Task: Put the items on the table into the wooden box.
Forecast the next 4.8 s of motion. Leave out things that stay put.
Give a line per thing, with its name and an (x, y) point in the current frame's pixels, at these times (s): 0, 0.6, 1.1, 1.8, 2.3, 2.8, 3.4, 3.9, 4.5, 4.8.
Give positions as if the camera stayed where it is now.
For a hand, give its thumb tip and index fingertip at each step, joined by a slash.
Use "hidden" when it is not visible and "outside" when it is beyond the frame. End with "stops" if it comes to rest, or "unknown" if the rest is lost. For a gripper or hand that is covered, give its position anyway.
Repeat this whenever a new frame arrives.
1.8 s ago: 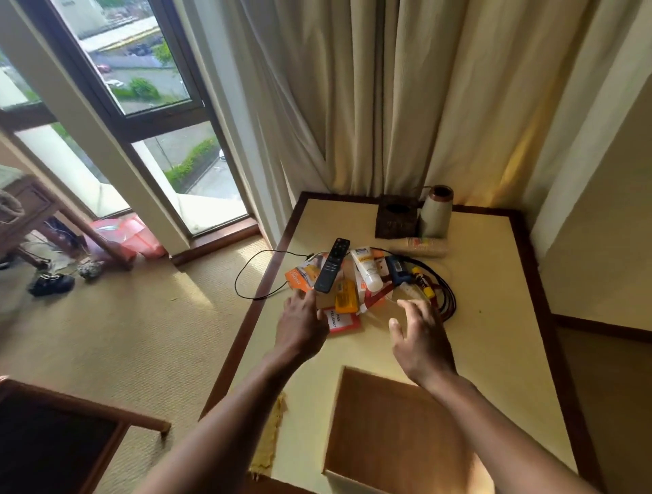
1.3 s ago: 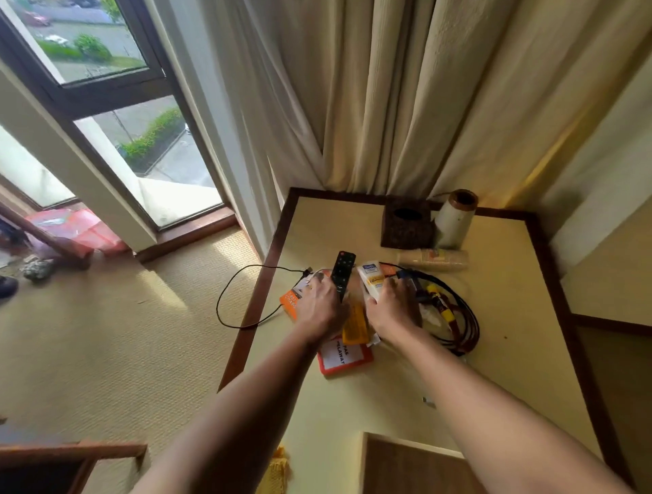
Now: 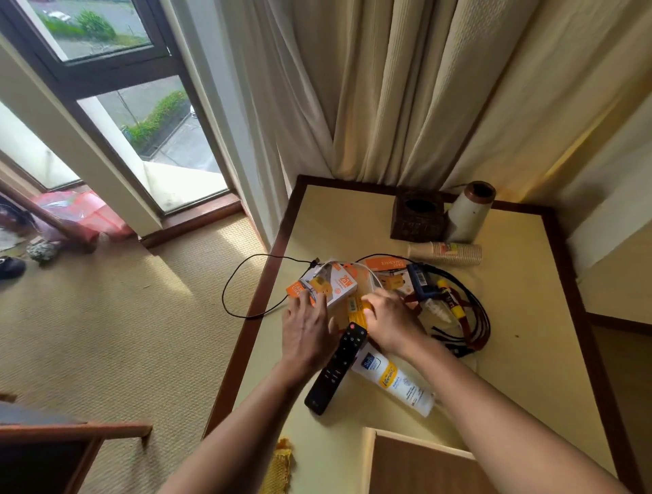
wooden box: (423, 466) (423, 466) (423, 466) (423, 466) (423, 466) (423, 466) (423, 466) (423, 466) (423, 466) outside
orange and white charger box: (323, 286) (326, 284) (334, 271) (371, 405) (387, 457) outside (395, 467) outside outside outside
orange and white charger box: (390, 276) (392, 270) (396, 266) outside outside outside outside outside outside outside
left hand: (337, 318)/(322, 292) (335, 306)/(325, 270) (352, 272)/(327, 252) (398, 439)/(344, 367) outside/(374, 421) outside/(425, 464) outside/(421, 455) outside/(415, 450) outside/(411, 480) outside/(361, 437)
right hand: (367, 308)/(363, 297) (369, 281)/(398, 264) (383, 238)/(399, 253) outside outside outside/(503, 477) outside outside outside outside/(485, 464)

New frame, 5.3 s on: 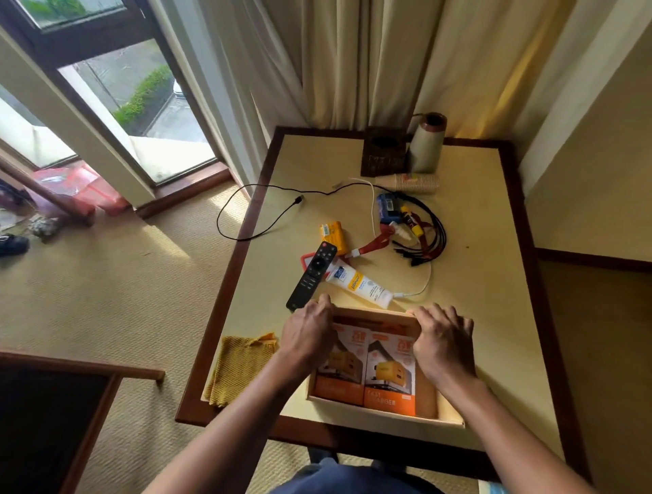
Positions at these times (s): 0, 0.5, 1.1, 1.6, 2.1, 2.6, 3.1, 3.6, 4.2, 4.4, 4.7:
black remote control: (312, 276) (317, 267) (298, 252) (381, 345) (375, 353) (374, 361) stops
white and yellow tube: (360, 283) (353, 278) (385, 286) (370, 384) (361, 386) stops
orange soap box: (333, 237) (333, 237) (333, 237) (333, 237) (333, 237) (333, 237) (333, 237) (341, 236) (343, 212) (378, 254) (399, 303)
small blue box: (389, 208) (389, 208) (389, 208) (389, 208) (389, 208) (389, 208) (389, 208) (387, 201) (415, 208) (439, 258) (444, 360)
left hand: (335, 316)/(328, 305) (320, 289)/(309, 264) (300, 278)/(290, 247) (367, 346)/(378, 329) (365, 352)/(373, 336) (359, 346)/(374, 335) (346, 252)/(345, 244) (345, 234)/(332, 225) (352, 212)/(347, 210) (385, 244)/(376, 242) (404, 304)/(399, 292)
right hand: (428, 338)/(416, 316) (365, 290)/(372, 274) (393, 312)/(398, 282) (396, 398)/(386, 368) (396, 387)/(394, 373) (405, 365)/(405, 363) (399, 245)/(398, 252) (379, 201)/(397, 202) (413, 199)/(408, 205) (436, 251)/(440, 248) (440, 359)/(437, 337)

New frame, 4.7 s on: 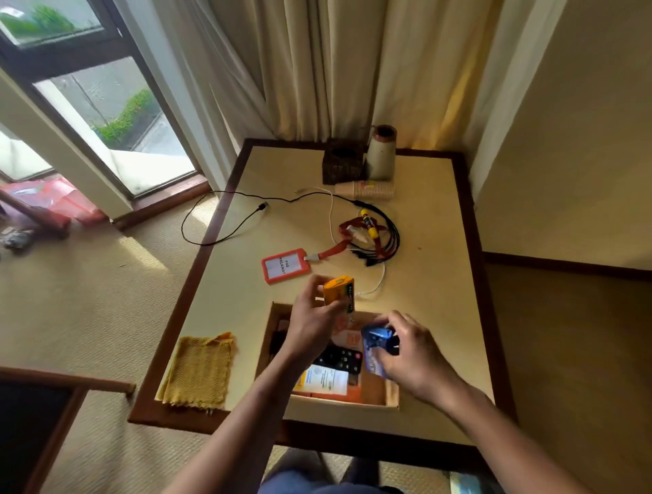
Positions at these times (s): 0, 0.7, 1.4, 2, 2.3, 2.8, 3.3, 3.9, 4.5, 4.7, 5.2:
orange soap box: (340, 297) (341, 313) (377, 370) (379, 380) stops
small blue box: (379, 348) (376, 385) hidden hidden hidden hidden hidden hidden hidden hidden hidden
yellow glue stick: (370, 224) (370, 224) (370, 224) (370, 224) (370, 224) (368, 221) (380, 211) (394, 313) (384, 334) (383, 336) (386, 345)
small clear bottle: (358, 234) (358, 234) (358, 234) (358, 234) (358, 234) (357, 224) (356, 214) (360, 306) hidden hidden hidden
left hand: (343, 297)/(338, 286) (339, 315)/(335, 299) (375, 359)/(378, 344) (379, 361)/(381, 348) (364, 272)/(370, 271) (356, 231)/(366, 220) (348, 219)/(350, 210) (366, 308)/(364, 305) (368, 333)/(367, 335) stops
right hand: (376, 348)/(373, 327) (385, 362)/(365, 350) (398, 318)/(387, 313) (403, 319)/(396, 310) (403, 270)/(395, 286) (376, 223)/(377, 231) (379, 214)/(385, 218) (400, 315)/(400, 298) (388, 325)/(385, 325) (392, 327)/(386, 332) (394, 327)/(387, 332)

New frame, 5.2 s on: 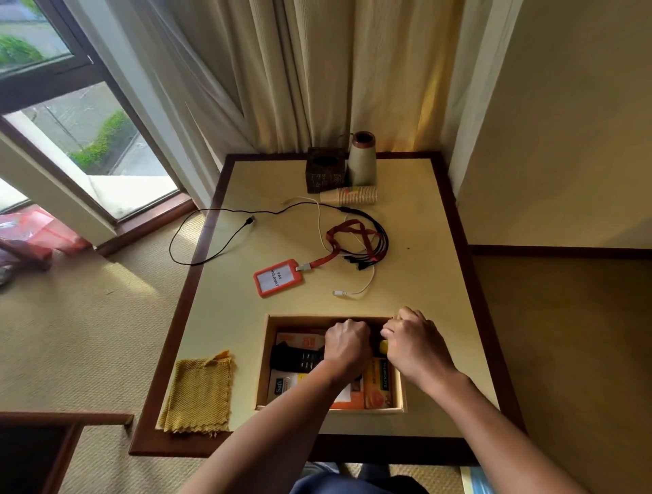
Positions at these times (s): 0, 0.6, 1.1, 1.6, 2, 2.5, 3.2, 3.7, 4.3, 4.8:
red badge holder with lanyard: (278, 277) (278, 277) (285, 279) (289, 270) (324, 231) (333, 271) (334, 226) (346, 283) (372, 258) (355, 273)
left hand: (365, 332)/(363, 339) (294, 275)/(301, 266) (291, 284)/(281, 260) (281, 267)/(286, 250) (314, 233)/(311, 213) (317, 252)/(341, 230) (311, 218)/(325, 200) (330, 263)/(343, 253) (340, 255)/(351, 243) (352, 301)/(355, 283)
right hand: (390, 328)/(384, 333) (344, 269)/(341, 272) (329, 271)/(331, 260) (348, 244)/(345, 252) (355, 249)/(345, 261) (369, 256)/(365, 260) (359, 263)/(340, 261) (375, 247)/(364, 250) (391, 255)/(379, 249) (396, 256)/(378, 266)

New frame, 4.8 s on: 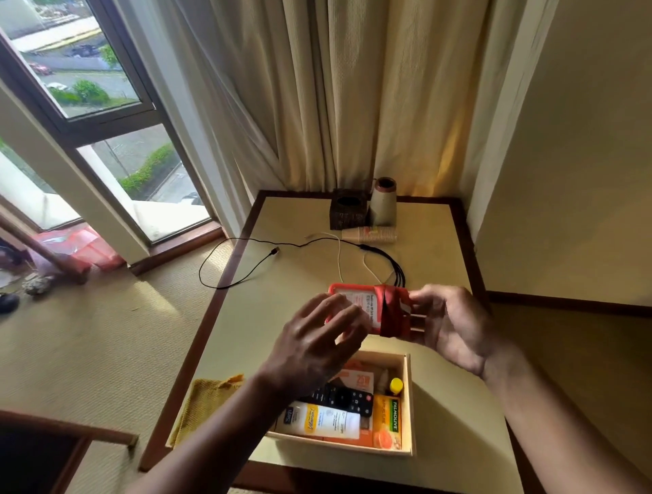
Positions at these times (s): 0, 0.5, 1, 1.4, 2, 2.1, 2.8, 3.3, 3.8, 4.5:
red badge holder with lanyard: (370, 310) (378, 395) (314, 417) stops
stack of paper cups: (369, 235) (369, 235) (369, 235) (369, 235) (369, 235) (369, 235) (370, 239) (386, 235) (353, 334) (331, 370)
white cable: (367, 268) (367, 268) (367, 268) (367, 268) (367, 268) (367, 268) (367, 268) (353, 227) (316, 288) (296, 327)
left hand: (366, 335)/(369, 319) (317, 362)/(321, 347) (288, 356)/(298, 336) (299, 347)/(298, 337) (330, 285)/(343, 275) (331, 283)/(347, 270) (336, 274)/(342, 271) (357, 225)/(362, 224) (304, 259)/(298, 264) (311, 328)/(315, 336)
right hand: (409, 296)/(392, 305) (385, 384)/(389, 378) (323, 409)/(328, 401) (325, 405)/(328, 397) (383, 266)/(381, 265) (381, 252)/(379, 250) (378, 252)/(378, 231) (399, 249)/(407, 232) (377, 354)/(370, 320) (334, 357)/(339, 325)

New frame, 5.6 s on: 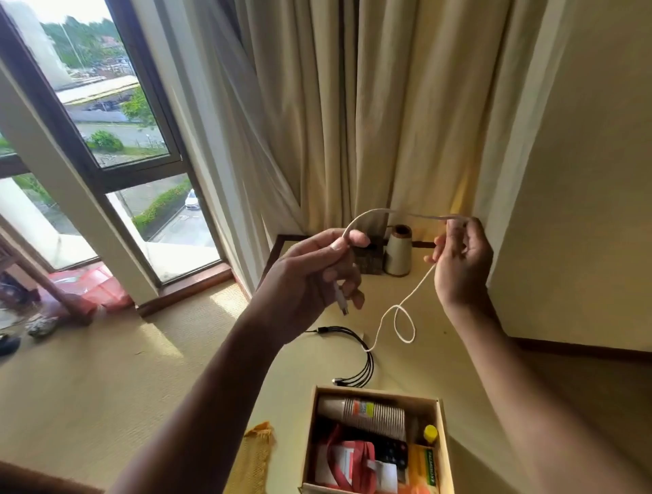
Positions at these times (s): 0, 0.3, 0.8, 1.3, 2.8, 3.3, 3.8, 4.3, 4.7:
white cable: (433, 260) (435, 298) (384, 370) (387, 375) (394, 355) (420, 315) (422, 370) (384, 383) (397, 383)
black multi-plug cable: (324, 330) (324, 330) (324, 330) (321, 316) (347, 304) (370, 274) (370, 274) (333, 285) (336, 286)
left hand: (347, 249)/(372, 247) (366, 245)/(378, 255) (299, 338)/(305, 332) (310, 325)/(308, 321) (338, 352)/(337, 345) (393, 325)/(389, 324) (359, 289)/(361, 293) (342, 330)/(344, 313) (354, 330)/(346, 309)
right hand: (457, 220)/(443, 220) (442, 249)/(429, 250) (406, 364)/(404, 381) (405, 370)/(403, 383) (413, 355)/(417, 373) (442, 289)/(437, 308) (431, 278)/(415, 305) (385, 348)/(392, 347) (389, 333)/(393, 348)

